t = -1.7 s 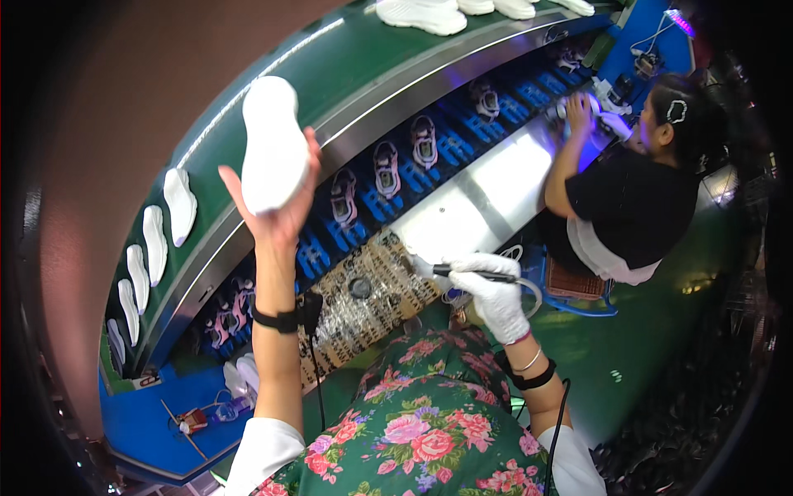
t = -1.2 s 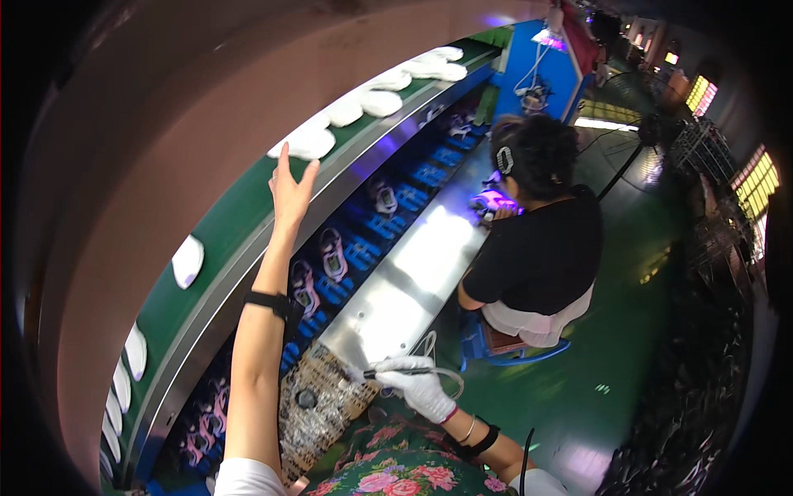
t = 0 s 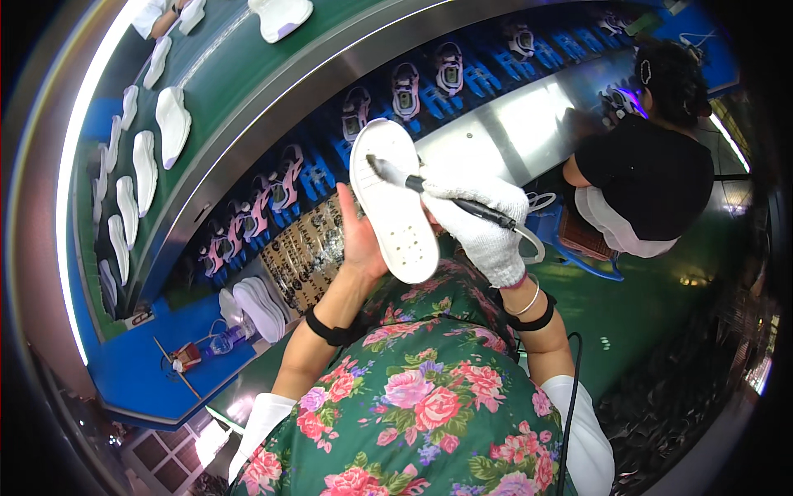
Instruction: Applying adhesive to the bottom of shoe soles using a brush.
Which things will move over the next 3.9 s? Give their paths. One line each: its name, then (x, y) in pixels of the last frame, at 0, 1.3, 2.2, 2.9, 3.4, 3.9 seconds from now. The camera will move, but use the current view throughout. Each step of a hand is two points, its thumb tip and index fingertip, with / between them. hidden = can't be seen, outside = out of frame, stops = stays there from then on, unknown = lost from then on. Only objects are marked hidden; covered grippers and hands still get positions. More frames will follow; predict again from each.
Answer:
glue brush with hose: (416, 184) (393, 237) (407, 237) (439, 216) (458, 176) (419, 183)
white shoe sole: (393, 202) (373, 175) (397, 174) (392, 194) (411, 182) (413, 191)
left hand: (330, 188)/(411, 179) (314, 170)/(395, 159) (341, 143)/(416, 165) (358, 188)/(394, 183) (374, 178)/(418, 166) (389, 184)/(432, 176)
right hand: (434, 204)/(434, 188) (417, 264)/(404, 253) (423, 272)/(415, 265) (441, 229)/(436, 215) (466, 212)/(468, 187) (447, 215)/(441, 194)

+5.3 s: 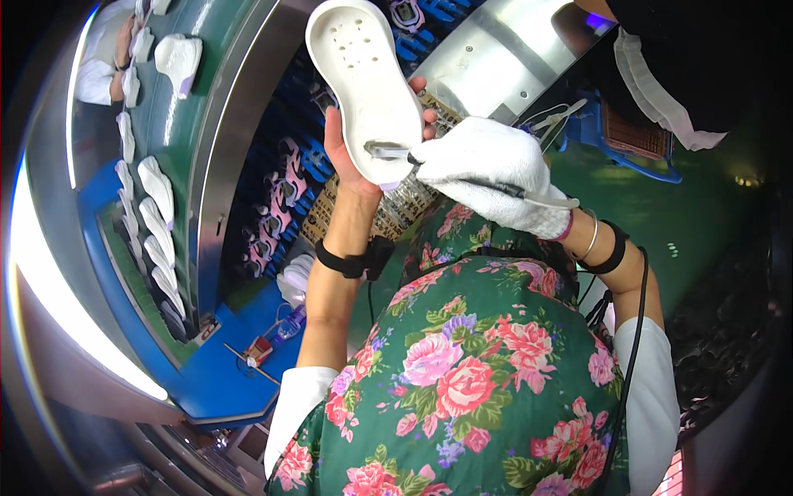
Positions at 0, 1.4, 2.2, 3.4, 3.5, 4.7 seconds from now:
glue brush with hose: (415, 156) (460, 133) (529, 108) (454, 31) (451, 32) (457, 151)
white shoe sole: (368, 93) (396, 87) outside stops
white shoe sole: hidden hidden hidden (454, 99) (456, 100) (419, 62)
left hand: (320, 106)/(396, 70) (344, 103)/(409, 71) unknown
right hand: (439, 192)/(431, 183) (495, 139)/(484, 119) (544, 115)/(538, 103) (490, 79)/(475, 47) (488, 82)/(469, 47) (492, 169)/(478, 156)

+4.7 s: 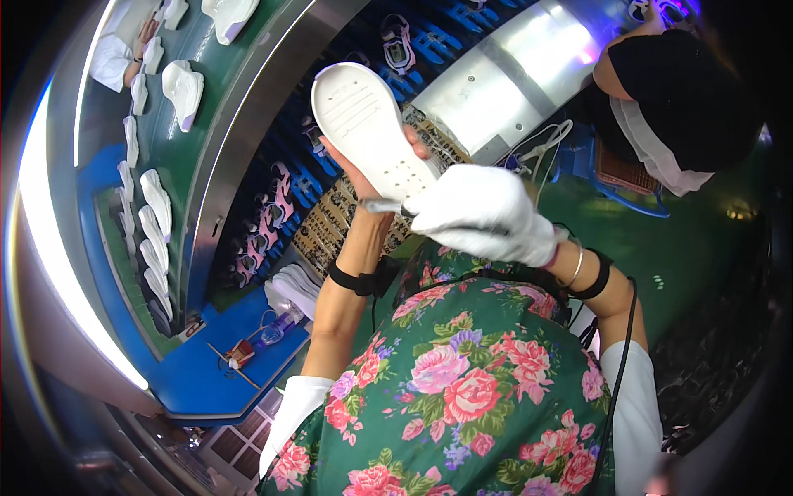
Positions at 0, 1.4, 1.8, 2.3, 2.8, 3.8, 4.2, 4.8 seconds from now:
glue brush with hose: (406, 208) (455, 143) (447, 135) (441, 88) (463, 115) (471, 144) (468, 137) (466, 192)
white shoe sole: (372, 136) (429, 152) (417, 131) (446, 128) (414, 101) (406, 73) (424, 79) (425, 66)
left hand: (311, 145)/(395, 116) (423, 144)/(447, 137) (374, 147)/(421, 124) (411, 132)/(462, 116) (381, 108)/(439, 79) (357, 83)/(441, 67) (365, 71)/(446, 56) (376, 65)/(443, 51)
right hand: (438, 223)/(422, 214) (477, 157)/(469, 145) (474, 159)/(470, 146) (465, 152)/(445, 120) (482, 139)/(472, 119) (493, 172)/(487, 151) (499, 164)/(493, 152) (491, 189)/(482, 178)

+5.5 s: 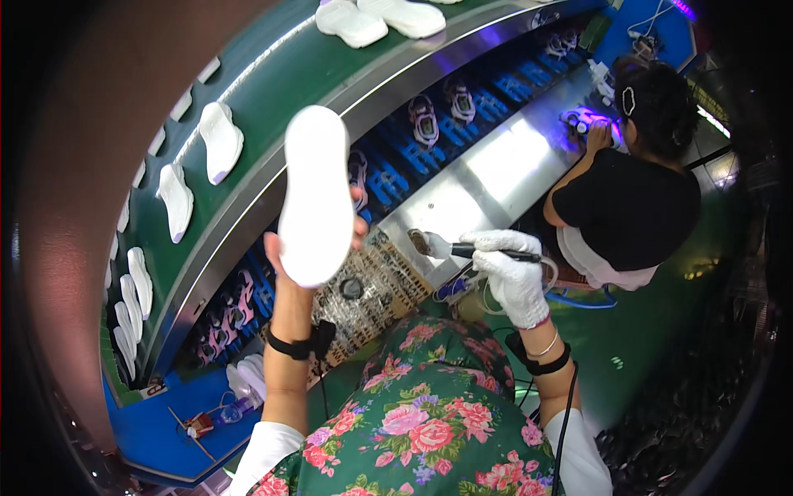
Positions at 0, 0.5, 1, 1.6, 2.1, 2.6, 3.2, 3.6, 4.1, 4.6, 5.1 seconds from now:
glue brush with hose: (462, 249) (450, 269) (460, 251) (406, 244) (381, 267) (397, 245) (404, 263) (400, 279) (399, 299) (423, 250) (422, 260)
white shoe sole: (316, 196) (267, 98) stops
white shoe sole: (351, 22) (370, 22) (310, 88) (394, 268) (389, 264) (385, 250) (377, 232) (385, 232) (407, 235) (400, 255) (401, 246)
left hand: (255, 241)/(328, 173) (371, 26)/(349, 24) (299, 132)/(289, 96) (341, 244)/(400, 224) (345, 248)/(403, 229) (332, 234)/(388, 215) (316, 223)/(390, 222) (321, 212)/(386, 205) (373, 199)/(425, 222) (370, 238)/(395, 229) (354, 260)/(383, 240)
right hand: (481, 258)/(479, 245) (464, 274)/(461, 265) (476, 256)/(473, 245) (425, 267)/(425, 253) (405, 293)/(395, 280) (416, 279)/(409, 267) (421, 290)/(417, 276) (412, 308)/(403, 301) (417, 317)/(404, 309) (426, 262)/(421, 251) (430, 277)/(426, 263)

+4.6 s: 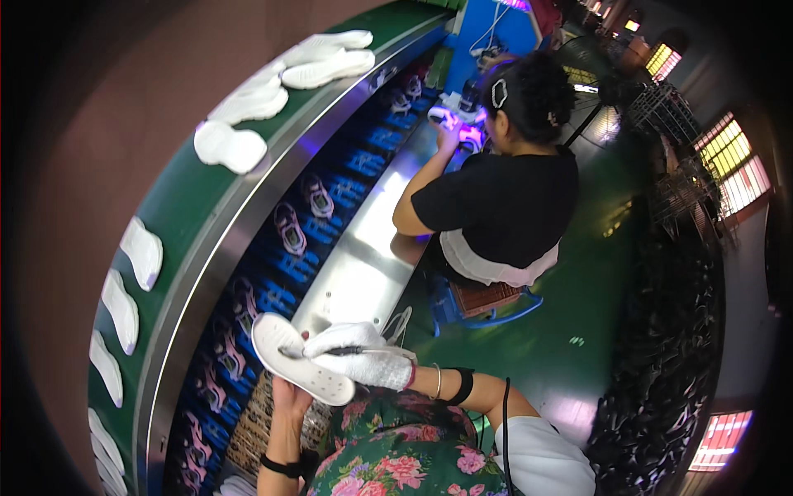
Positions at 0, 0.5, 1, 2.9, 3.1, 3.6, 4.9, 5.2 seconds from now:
glue brush with hose: (316, 352) (316, 363) (308, 314) (337, 367) (340, 395) (352, 381) (369, 359) (378, 365)
white shoe sole: (301, 361) (292, 357) (312, 346) (298, 316) (305, 319) (316, 300) (324, 286) (317, 298)
left hand: (277, 349)/(297, 333) (268, 375)/(287, 349) (282, 350)/(314, 327) (259, 319)/(312, 294) (266, 320)/(321, 295) (286, 301)/(331, 287) (290, 290)/(333, 276) (290, 304)/(328, 286)
right hand: (323, 361)/(315, 354) (330, 375)/(320, 365) (334, 347)/(319, 328) (359, 381)/(350, 372) (365, 396)/(357, 391) (368, 375)/(362, 368) (381, 357)/(373, 354) (393, 357)/(388, 352)

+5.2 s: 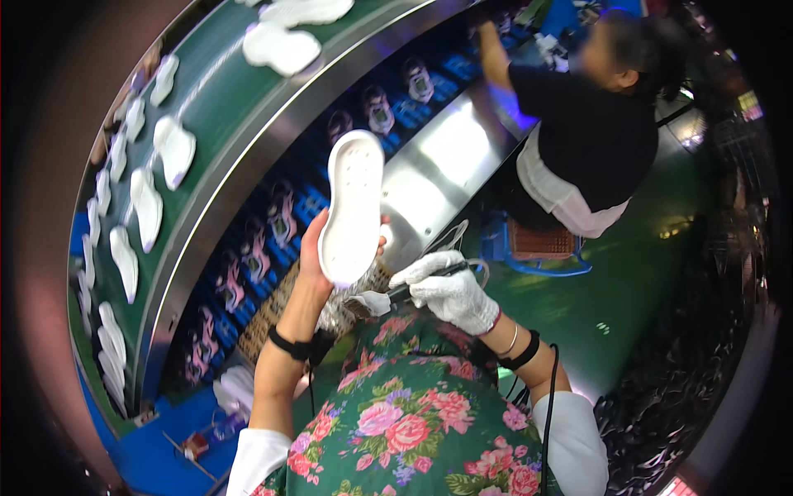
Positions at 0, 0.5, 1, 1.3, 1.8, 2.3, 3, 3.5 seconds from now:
glue brush with hose: (399, 294) (503, 261) (466, 254) (430, 245) (399, 250) (325, 260) (308, 249) (322, 289)
white shoe sole: (352, 207) (419, 65) outside stops
white shoe sole: (281, 48) (281, 48) (281, 48) (278, 44) (221, 197) (328, 270) (321, 276) (315, 260)
left hand: (322, 209)/(368, 197) (368, 60)/(442, 50) (497, 50)/(493, 28) (286, 74)/(270, 61) (228, 217)/(230, 185) (274, 260)/(334, 236) (274, 267)/(330, 248) (266, 252)/(329, 227)
right hand: (417, 289)/(413, 282) (514, 266)/(517, 255) (478, 255)/(475, 246) (441, 245)/(437, 238) (415, 254)/(412, 242) (348, 275)/(345, 263) (336, 281)/(322, 266) (349, 300)/(336, 289)

